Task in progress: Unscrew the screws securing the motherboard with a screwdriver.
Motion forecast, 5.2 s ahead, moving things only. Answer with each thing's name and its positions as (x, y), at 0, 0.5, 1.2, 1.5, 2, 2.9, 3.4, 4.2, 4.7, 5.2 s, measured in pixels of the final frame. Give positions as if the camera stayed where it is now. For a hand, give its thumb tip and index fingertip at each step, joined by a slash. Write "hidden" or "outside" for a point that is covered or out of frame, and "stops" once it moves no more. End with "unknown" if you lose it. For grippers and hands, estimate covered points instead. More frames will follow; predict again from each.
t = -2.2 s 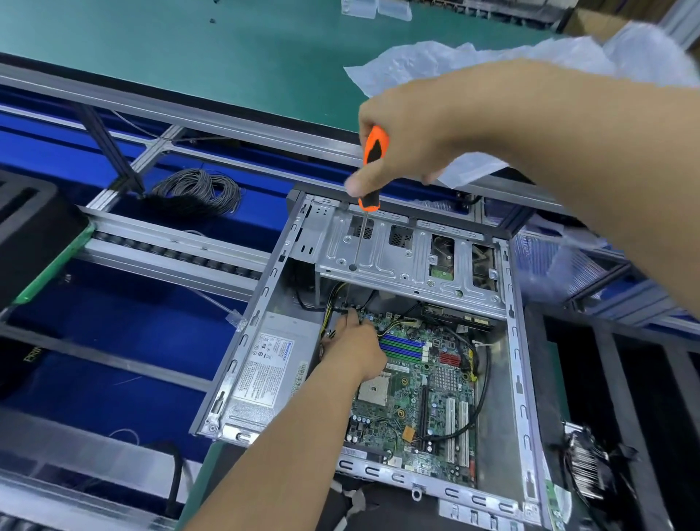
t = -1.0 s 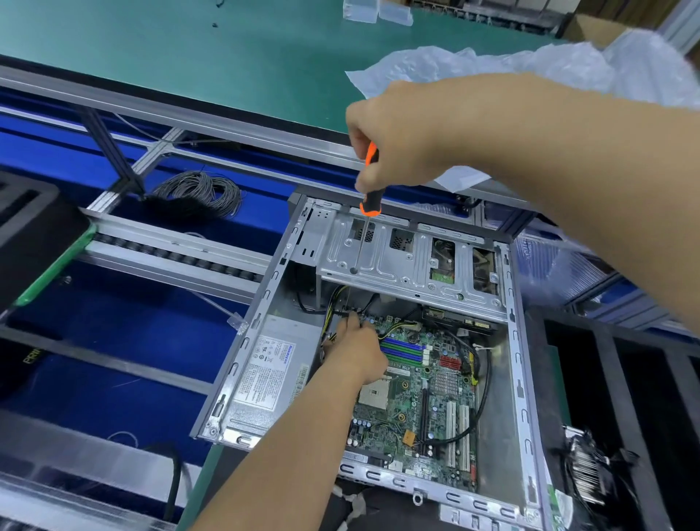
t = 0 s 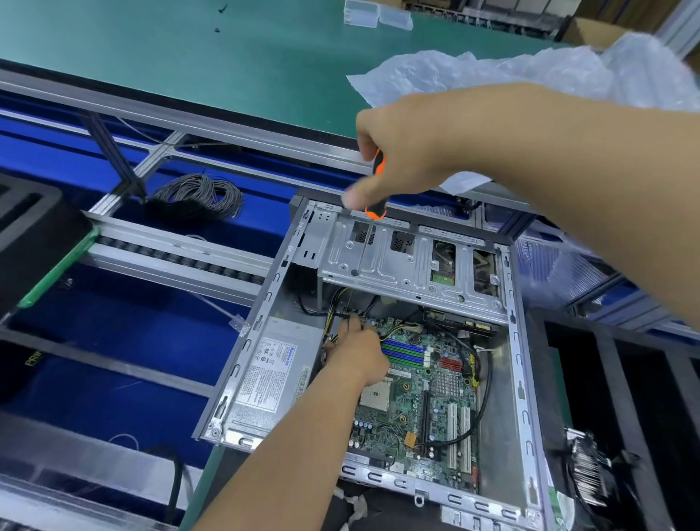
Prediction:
orange and black screwdriver: (373, 219) (371, 218) (373, 217) (370, 217) (372, 217) (371, 217) (372, 219) (398, 184) (420, 172) (505, 158)
left hand: (371, 357)/(364, 318) (371, 356)/(364, 318) (373, 356)/(364, 317) (373, 356)/(364, 318) (371, 356)/(363, 319) (371, 355)/(364, 318) (370, 356)/(364, 318) (367, 335)/(359, 315) (339, 300)/(345, 306) (348, 315)/(354, 301)
right hand: (332, 187)/(394, 161) (334, 173)/(389, 152) (343, 191)/(380, 151) (358, 205)/(359, 162) (368, 198)/(359, 161) (344, 190)/(369, 154) (341, 182)/(375, 146) (391, 143)/(412, 128) (421, 122)/(448, 113) (539, 97)/(561, 102)

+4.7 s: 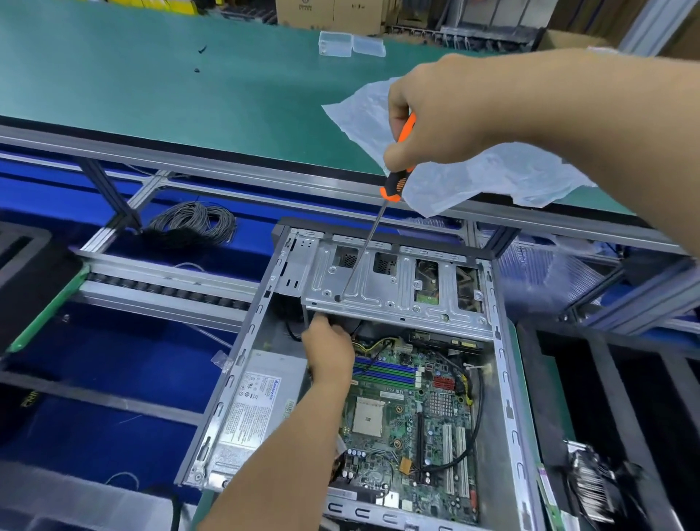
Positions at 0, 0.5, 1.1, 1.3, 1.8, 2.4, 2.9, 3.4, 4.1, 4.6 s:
orange and black screwdriver: (387, 201) (465, 184) (573, 327) (573, 336) (454, 318) (398, 304) (380, 299) (361, 299) (330, 306) (329, 313)
left hand: (326, 325)/(331, 331) (336, 340)/(340, 325) (358, 371)/(368, 356) (335, 343)/(343, 344) (352, 366)/(353, 355) (351, 352)/(344, 351) (346, 351)/(340, 353) (342, 355)/(336, 354) (344, 357)/(318, 349) (313, 324)/(317, 332)
right hand: (381, 156)/(410, 144) (489, 127)/(512, 130) (632, 301)/(656, 319) (631, 308)/(651, 325) (473, 283)/(494, 280) (398, 267)/(421, 254) (375, 261)/(393, 241) (346, 266)/(370, 238) (319, 288)/(326, 259) (317, 296)/(319, 262)

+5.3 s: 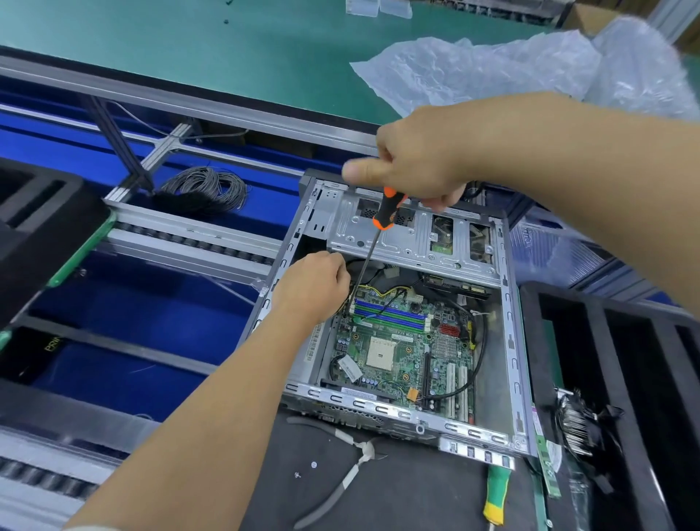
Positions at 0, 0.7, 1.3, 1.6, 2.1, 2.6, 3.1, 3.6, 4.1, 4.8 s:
orange and black screwdriver: (381, 228) (370, 230) (379, 228) (369, 232) (374, 225) (372, 231) (375, 233) (372, 235) (380, 229) (398, 230)
right hand: (347, 187)/(386, 198) (364, 212)/(373, 182) (345, 188)/(394, 173) (360, 224)/(359, 181) (345, 211)/(378, 167) (334, 189)/(387, 176) (369, 213)/(381, 190) (370, 212)/(370, 181) (353, 193)/(390, 168) (376, 197)/(414, 183)

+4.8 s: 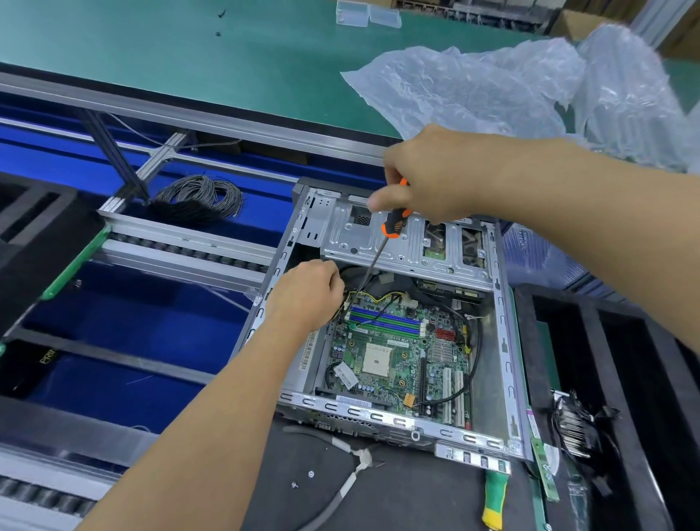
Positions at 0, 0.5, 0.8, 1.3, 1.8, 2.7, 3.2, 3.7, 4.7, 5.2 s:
orange and black screwdriver: (388, 238) (395, 234) (415, 234) (454, 233) (425, 234) (386, 231) (377, 231) (380, 237) (369, 235) (371, 238)
left hand: (332, 272)/(332, 282) (333, 272)/(333, 283) (334, 273)/(334, 284) (336, 296)/(335, 296) (355, 307)/(348, 307) (356, 310)/(344, 294) (354, 309)/(344, 289) (349, 309)/(344, 297) (351, 306)/(338, 289) (360, 319)/(340, 293)
right hand: (366, 206)/(404, 190) (407, 212)/(392, 204) (427, 220)/(424, 211) (470, 216)/(471, 207) (433, 213)/(435, 205) (386, 207)/(384, 198) (361, 211)/(374, 176) (340, 190)/(406, 183) (341, 202)/(381, 175) (341, 192)/(389, 184)

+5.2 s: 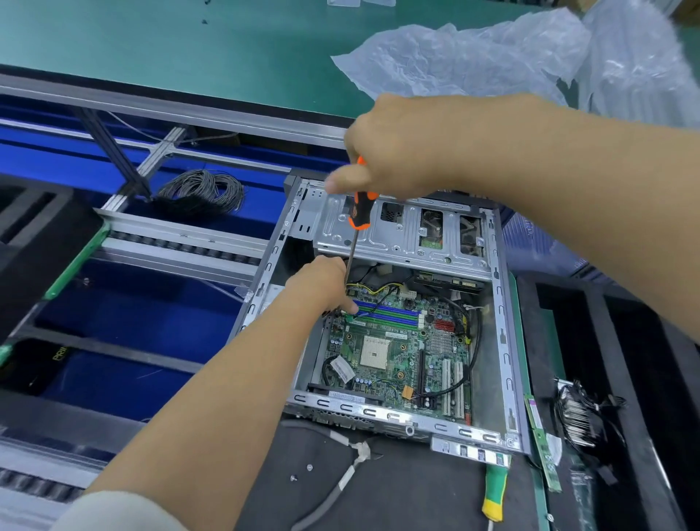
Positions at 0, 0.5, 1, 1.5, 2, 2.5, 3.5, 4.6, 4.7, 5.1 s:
orange and black screwdriver: (358, 230) (361, 225) (361, 231) (357, 233) (368, 230) (366, 225) (526, 251) (620, 288) (619, 283) (582, 252)
left hand: (355, 312)/(335, 286) (332, 270)/(325, 285) (332, 275)/(321, 289) (333, 277)/(323, 290) (333, 278)/(325, 289) (334, 278)/(326, 290) (359, 234)/(354, 273) (422, 293)/(413, 312) (446, 322)/(435, 316) (457, 312)/(450, 308)
right hand: (323, 183)/(375, 173) (332, 208)/(357, 165) (342, 197)/(365, 169) (338, 211)/(354, 173) (358, 205)/(366, 177) (365, 200)/(368, 172) (572, 232)/(581, 221) (681, 273)/(699, 269) (676, 263)/(686, 256) (616, 221)/(631, 208)

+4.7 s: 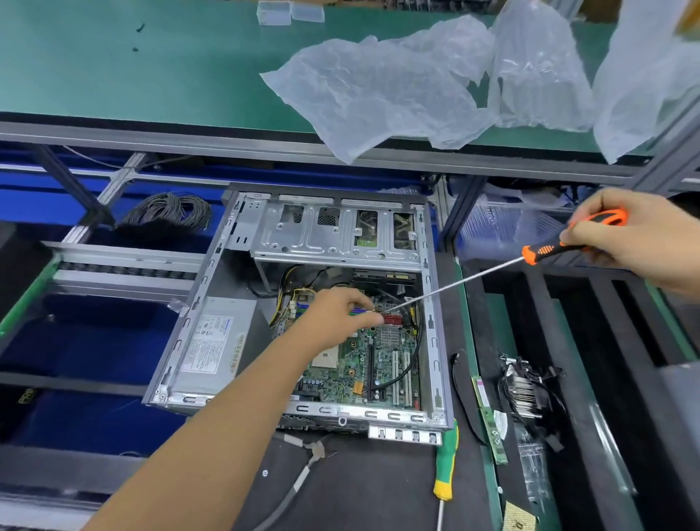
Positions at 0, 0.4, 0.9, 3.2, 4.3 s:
orange and black screwdriver: (518, 259) (466, 234) (425, 241) (401, 239) (404, 237)
left hand: (382, 315)/(375, 310) (395, 304)/(391, 301) (384, 310)/(377, 308) (324, 311)/(341, 310) (347, 300)/(349, 317)
right hand: (559, 236)/(568, 229) (487, 203)/(500, 190) (429, 212)/(444, 196) (355, 183)/(435, 211) (382, 190)/(438, 194)

